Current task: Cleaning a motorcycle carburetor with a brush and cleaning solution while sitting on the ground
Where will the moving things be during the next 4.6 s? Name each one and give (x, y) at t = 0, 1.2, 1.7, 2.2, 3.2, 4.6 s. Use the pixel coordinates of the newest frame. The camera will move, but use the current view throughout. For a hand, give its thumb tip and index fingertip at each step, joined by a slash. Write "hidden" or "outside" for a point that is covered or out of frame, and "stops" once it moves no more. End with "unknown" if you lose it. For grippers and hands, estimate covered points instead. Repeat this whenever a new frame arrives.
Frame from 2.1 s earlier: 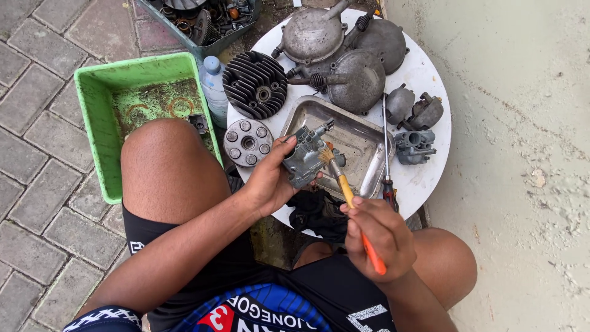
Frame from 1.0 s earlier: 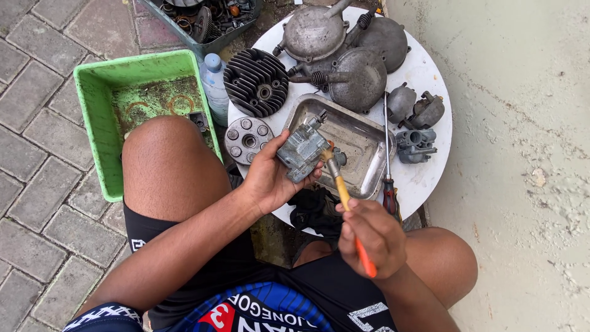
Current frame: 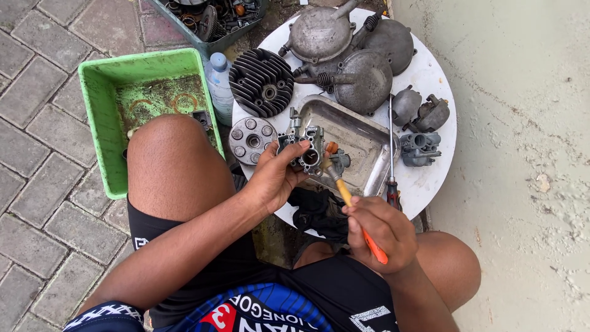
grey metal carburetor body: (303, 149) (302, 148) (307, 152) (309, 152) (318, 176) (317, 169)
paintbrush with yellow and orange handle: (353, 207) (330, 210) (338, 212) (341, 229) (379, 209) (384, 188)
left hand: (306, 142)/(294, 142) (295, 135)/(301, 141) (286, 134)/(311, 135) (289, 132)/(303, 124) (303, 150)/(329, 159) (309, 140)/(327, 143)
right hand: (353, 220)/(353, 215) (330, 233)/(326, 223) (339, 230)/(334, 220) (347, 248)/(342, 237) (394, 211)/(381, 204) (402, 182)/(388, 184)

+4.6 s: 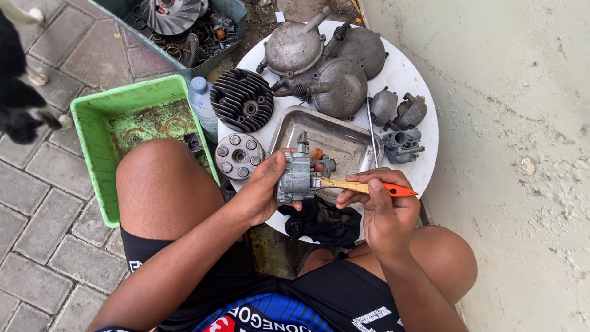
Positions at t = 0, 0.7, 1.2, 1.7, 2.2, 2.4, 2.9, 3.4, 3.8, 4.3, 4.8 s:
grey metal carburetor body: (297, 176) (300, 174) (299, 176) (302, 171) (300, 173) (300, 173) (300, 173) (301, 169) (305, 171) (307, 172) (309, 166)
paintbrush with yellow and orange handle: (360, 187) (370, 185) (370, 189) (358, 230) (375, 207) (372, 220) (371, 212) (356, 236) (360, 225) (357, 224) (345, 223)
left hand: (284, 150)/(305, 150) (288, 154)/(304, 149) (294, 167)/(301, 151) (293, 161)/(300, 151) (285, 155)/(297, 150) (284, 155)/(295, 150) (287, 157)/(296, 150) (300, 171)/(301, 148) (318, 193)/(307, 145) (316, 190)/(306, 145) (312, 187)/(301, 140)
right hand: (375, 180)/(364, 183) (388, 178)/(376, 180) (389, 180)/(377, 185) (366, 244)/(360, 233) (389, 213)/(381, 208) (391, 228)/(377, 222) (386, 220)/(378, 213) (369, 252)/(363, 241) (373, 233)/(365, 224) (365, 228)/(359, 222) (348, 232)/(345, 223)

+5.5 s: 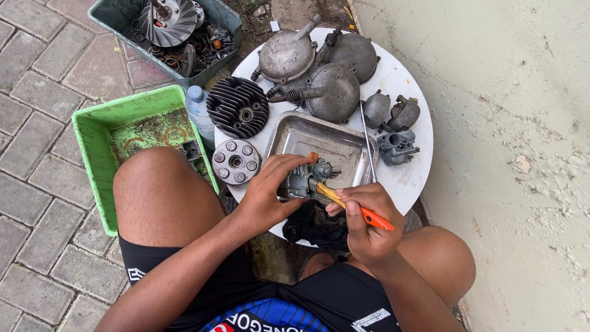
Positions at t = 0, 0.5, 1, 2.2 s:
paintbrush with yellow and orange handle: (348, 204) (352, 196) (343, 224) (325, 219)
left hand: (310, 195)/(309, 160) (307, 198)/(309, 165) (302, 202)/(294, 146) (299, 198)/(294, 152)
right hand: (355, 201)/(346, 201) (363, 191)/(353, 195) (347, 239)/(347, 229) (328, 226)/(322, 220)

